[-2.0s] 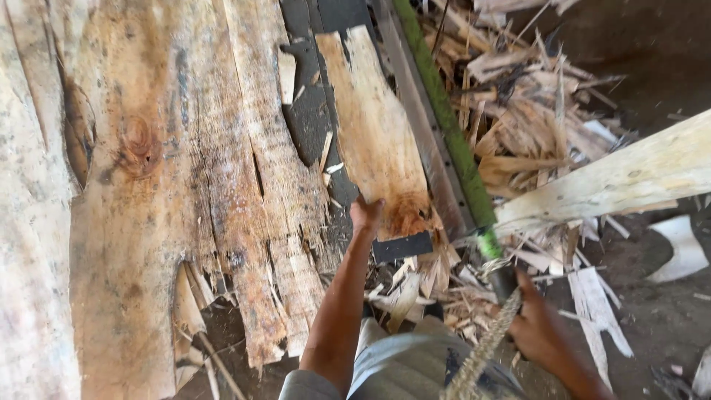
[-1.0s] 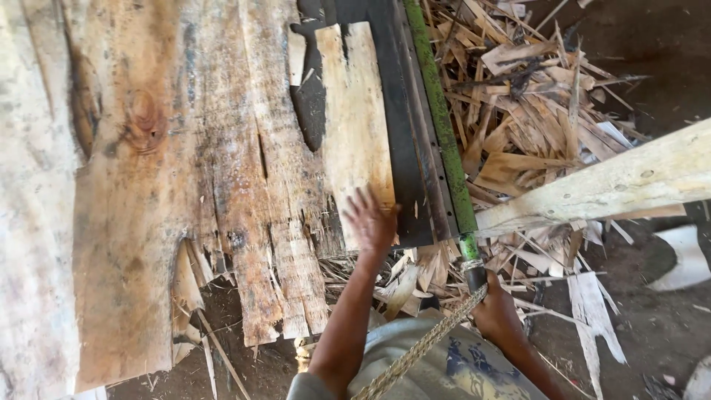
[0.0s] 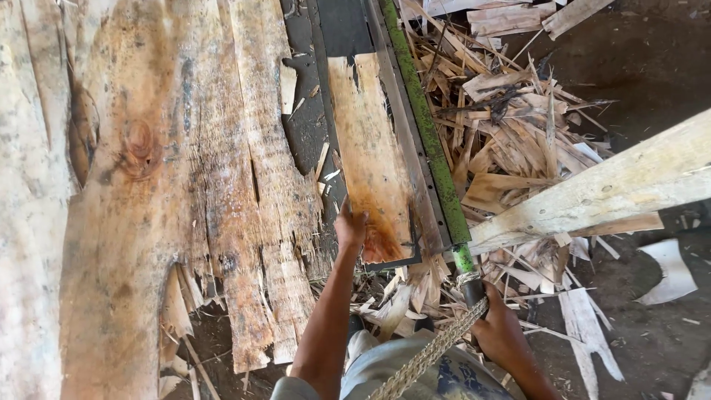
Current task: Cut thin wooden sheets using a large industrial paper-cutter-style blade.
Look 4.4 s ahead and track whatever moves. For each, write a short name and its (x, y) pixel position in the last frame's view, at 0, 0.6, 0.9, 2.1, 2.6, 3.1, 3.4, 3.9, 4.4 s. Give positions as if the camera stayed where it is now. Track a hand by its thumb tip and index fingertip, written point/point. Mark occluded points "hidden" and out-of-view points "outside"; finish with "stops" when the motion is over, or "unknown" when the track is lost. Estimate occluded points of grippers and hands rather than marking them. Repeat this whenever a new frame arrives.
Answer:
small narrow wood veneer piece: (372, 156) (371, 143) (371, 144) (323, 206) (318, 204) (333, 190) (301, 202) (285, 232) (179, 293)
green cutter blade arm with black handle: (424, 133) (421, 140) (417, 150) (415, 145) (409, 146) (408, 140) (410, 149) (416, 199) hidden
left hand: (362, 212)/(346, 195) (373, 202)/(352, 184) (370, 200)/(349, 183) (283, 265)/(281, 242) (254, 212)/(270, 194) (270, 191)/(283, 175) (254, 221)/(258, 210) (278, 301)/(276, 286) (177, 382)/(168, 364)
right hand: (471, 322)/(482, 286) (462, 311)/(481, 280) (454, 310)/(473, 288) (471, 315)/(478, 285) (457, 307)/(473, 278) (446, 299)/(458, 282) (456, 306)/(468, 288) (501, 338)/(485, 306) (335, 366)/(332, 355)

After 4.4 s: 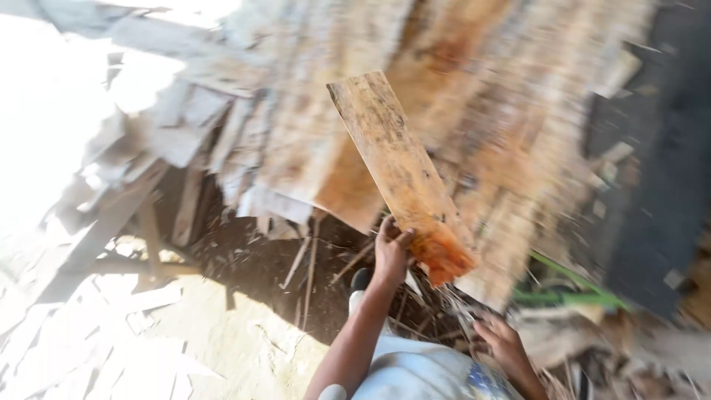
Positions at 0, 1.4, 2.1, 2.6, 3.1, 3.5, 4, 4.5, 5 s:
small narrow wood veneer piece: (400, 178) (198, 62) stops
large wood veneer sheet with reddish knot: (489, 111) (478, 148) (474, 121) (468, 121) (474, 115) (482, 122) (488, 116) (481, 118) (479, 122)
left hand: (409, 232)/(400, 216) (360, 185)/(358, 181) (356, 174)/(355, 157) (368, 161)/(367, 158) (369, 160)/(364, 161) (401, 160)/(401, 159) (419, 183)/(416, 167) (365, 152)/(347, 127) (367, 150)/(349, 126)
right hand: (479, 325)/(475, 315) (475, 254)/(488, 226) (482, 282)/(515, 294) (482, 276)/(512, 283) (423, 228)/(433, 222) (448, 238)/(474, 229) (403, 172)/(437, 157) (400, 182)/(417, 169) (391, 203)/(402, 190)

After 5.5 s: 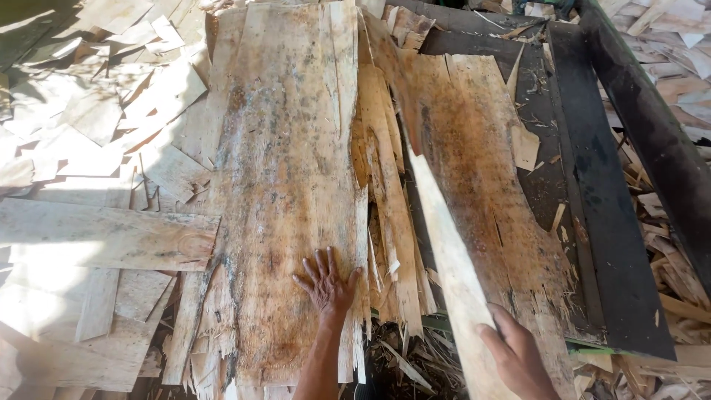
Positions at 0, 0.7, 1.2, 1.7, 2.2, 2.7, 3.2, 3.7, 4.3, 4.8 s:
green cutter blade arm with black handle: (655, 133) (655, 133) (655, 133) (655, 133) (655, 133) (655, 133) (655, 133) (655, 133) (655, 133) outside
large wood veneer sheet with reddish knot: (472, 200) (448, 215) (450, 217) (465, 233) (471, 256) (474, 243) (568, 247) (547, 252) (607, 260) (633, 268)
left hand: (360, 268)/(329, 248) (360, 265)/(330, 244) (387, 297)/(367, 286) (403, 312)/(380, 301) (402, 355)/(390, 346) (421, 320)/(410, 304) (492, 323)/(463, 293) (466, 310)/(451, 293) (537, 346)/(511, 326) (572, 345)/(554, 322)
right hand: (479, 326)/(478, 307) (431, 345)/(432, 325) (433, 348)/(438, 323) (568, 370)/(578, 359) (577, 376)/(580, 365) (546, 352)/(553, 333) (659, 378)/(674, 349) (614, 397)/(623, 386) outside/(702, 391) outside

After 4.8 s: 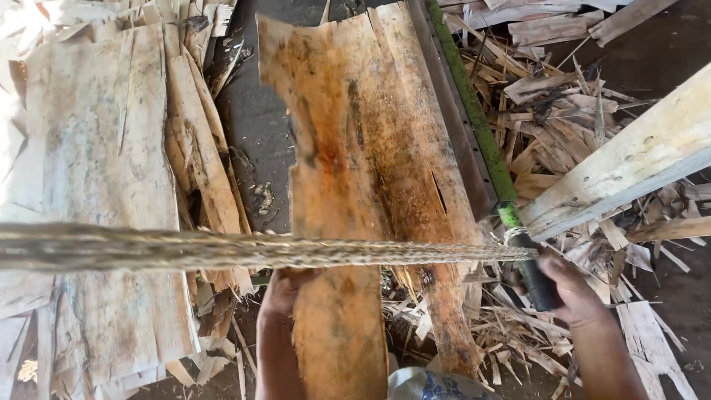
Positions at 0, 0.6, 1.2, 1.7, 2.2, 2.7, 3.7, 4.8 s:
green cutter blade arm with black handle: (467, 111) (461, 99) (447, 109) (436, 106) (431, 125) (436, 98) (447, 89) (447, 89)
large wood veneer sheet with reddish knot: (367, 183) (376, 158) (370, 170) (374, 157) (379, 159) (368, 158) (359, 170) (353, 153)
thin brown veneer offcut strip: hidden hidden hidden hidden hidden (427, 162) (414, 180) (408, 163)
left hand: (315, 269)/(313, 254) (331, 242)/(325, 226) (347, 236)/(340, 223) (353, 216)/(345, 200) (361, 219)/(352, 207) (344, 219)/(339, 207) (386, 210)/(381, 189) (393, 205)/(386, 187)
right hand: (538, 256)/(520, 244) (503, 261)/(506, 234) (500, 268)/(499, 246) (501, 264)/(498, 235) (476, 275)/(481, 259) (501, 272)/(508, 249) (417, 227)/(423, 230) (411, 200)/(420, 178)

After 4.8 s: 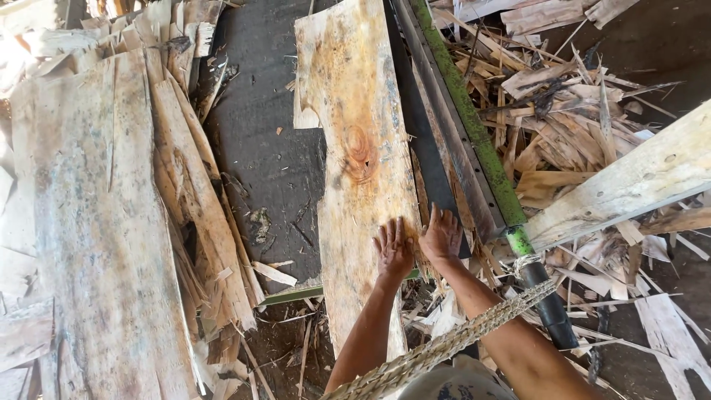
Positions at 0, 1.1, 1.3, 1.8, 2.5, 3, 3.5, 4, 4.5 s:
large wood veneer sheet with reddish knot: (361, 183) (365, 190) (362, 190) (368, 189) (366, 186) (353, 182) (339, 167) (336, 162) (365, 191)
thin brown veneer offcut strip: (420, 189) (433, 199) (429, 199) (423, 185) hidden hidden hidden hidden hidden
left hand: (409, 236)/(399, 216) (411, 235)/(400, 213) (411, 235)/(399, 213) (413, 238)/(402, 215) (421, 233)/(394, 217) (416, 230)/(388, 212) (347, 198)/(357, 207) (274, 201)/(272, 190) (366, 276)/(368, 272)
right hand: (427, 228)/(434, 204) (440, 222)/(451, 205) (442, 225)/(450, 213) (429, 224)/(445, 211) (495, 283)/(499, 273) (408, 339)/(406, 324) (394, 351)/(393, 330) (407, 293)/(407, 288) (449, 294)/(451, 295)

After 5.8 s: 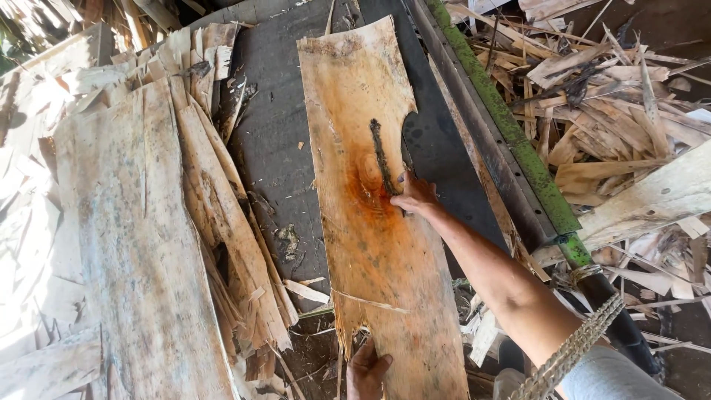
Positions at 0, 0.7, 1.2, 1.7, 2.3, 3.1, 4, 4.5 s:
green cutter blade arm with black handle: (500, 128) (500, 128) (500, 128) (484, 138) (487, 146) (482, 149) (486, 161) (503, 170)
large wood veneer sheet with reddish knot: (375, 222) (377, 220) (392, 214) (404, 214) (420, 221) (424, 184) (410, 171) (407, 196)
dark bark strip: (382, 161) (377, 183) hidden hidden hidden hidden hidden hidden
left hand: (388, 357)/(381, 335) (386, 346)/(372, 327) (408, 306)/(383, 288) (415, 307)/(414, 309) (438, 305)/(429, 289) (446, 269)/(424, 249) (430, 244)/(412, 227) (421, 280)/(402, 262)
right hand: (395, 202)/(404, 176) (393, 211)/(402, 209) (537, 319)/(543, 316) (625, 338)/(590, 302) (590, 357)/(586, 301) (567, 350)/(578, 316) (576, 358)/(584, 329) (585, 351)/(586, 317)

